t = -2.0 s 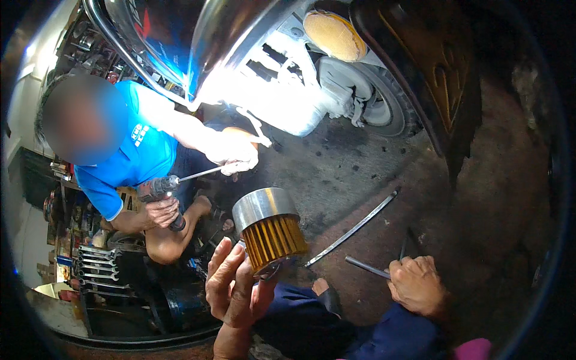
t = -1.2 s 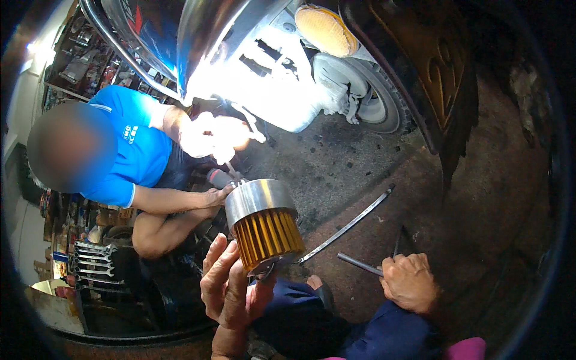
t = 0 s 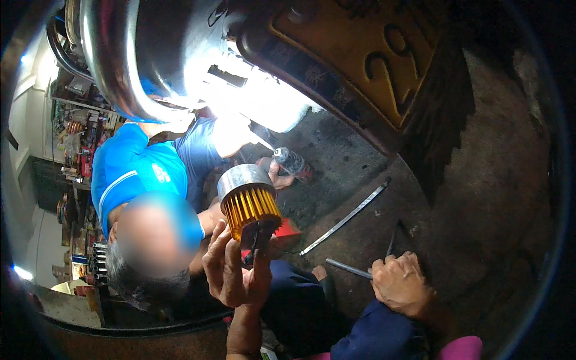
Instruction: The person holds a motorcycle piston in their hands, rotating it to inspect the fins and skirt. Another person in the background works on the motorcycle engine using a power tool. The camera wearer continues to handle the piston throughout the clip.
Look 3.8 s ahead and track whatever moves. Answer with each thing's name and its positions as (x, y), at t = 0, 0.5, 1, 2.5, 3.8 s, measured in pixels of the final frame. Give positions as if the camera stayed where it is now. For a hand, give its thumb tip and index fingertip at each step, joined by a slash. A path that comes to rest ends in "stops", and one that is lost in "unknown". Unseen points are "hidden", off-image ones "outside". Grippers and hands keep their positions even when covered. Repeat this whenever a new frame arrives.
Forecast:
gold-finned LED work lamp: (249, 203) (241, 203) (242, 205) (244, 204) (204, 228)
metal T-handle socket wrench: (373, 274) (374, 274) (374, 273) (373, 274) (378, 264)
left hand: (266, 240)/(236, 234) (262, 239)/(230, 237) (265, 241)/(232, 236) (264, 242)/(230, 234) (227, 261)/(189, 256)

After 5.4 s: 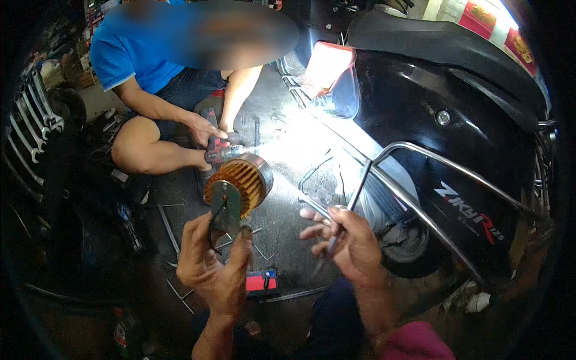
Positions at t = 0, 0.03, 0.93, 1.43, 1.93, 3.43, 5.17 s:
gold-finned LED work lamp: (239, 184) (240, 180) (241, 195) (244, 199) (243, 195) (226, 188) (190, 186)
metal T-handle socket wrench: (340, 220) (339, 215) (301, 232) (286, 245) (285, 241) (275, 245) (274, 251)
left hand: (242, 237)/(218, 215) (244, 230)/(222, 209) (243, 233)/(229, 219) (246, 237)/(232, 223) (245, 230)/(231, 217) (235, 226)/(212, 211) (205, 220)/(186, 211)
right hand: (338, 209)/(330, 229) (334, 200)/(330, 223) (291, 226)/(295, 234) (277, 235)/(274, 240) (276, 232)/(273, 236) (264, 242)/(263, 246) (261, 249)/(265, 256)

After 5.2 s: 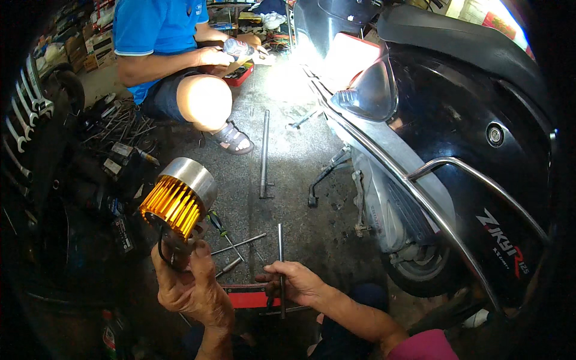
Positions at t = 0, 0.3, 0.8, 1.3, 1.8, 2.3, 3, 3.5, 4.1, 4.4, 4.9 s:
gold-finned LED work lamp: (179, 197) (179, 198) (184, 198) (188, 198) (189, 197) (191, 199) stops
left hand: (198, 245)/(174, 231) (198, 246)/(174, 233) (198, 247)/(181, 231) (201, 248)/(180, 229) (201, 246)/(182, 230) (207, 247)/(185, 235) (209, 248)/(188, 234) (206, 248)/(188, 231) (206, 248)/(189, 231) (205, 249)/(188, 231) (212, 248)/(187, 233)

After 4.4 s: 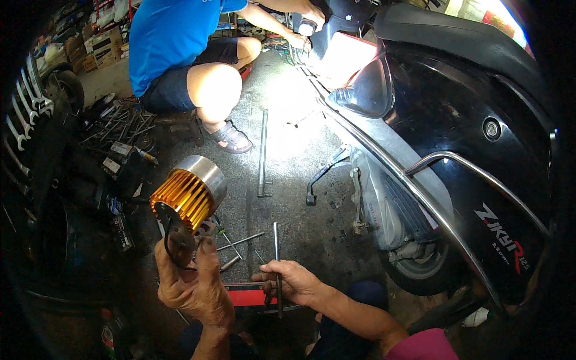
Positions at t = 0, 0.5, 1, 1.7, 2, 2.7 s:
gold-finned LED work lamp: (189, 193) (190, 193) (191, 193) (190, 193) (190, 193) (167, 198)
left hand: (200, 242)/(184, 225) (206, 242)/(183, 227) (202, 245)/(184, 227) (203, 243)/(184, 225) (206, 242)/(184, 227) (176, 240)/(166, 230)

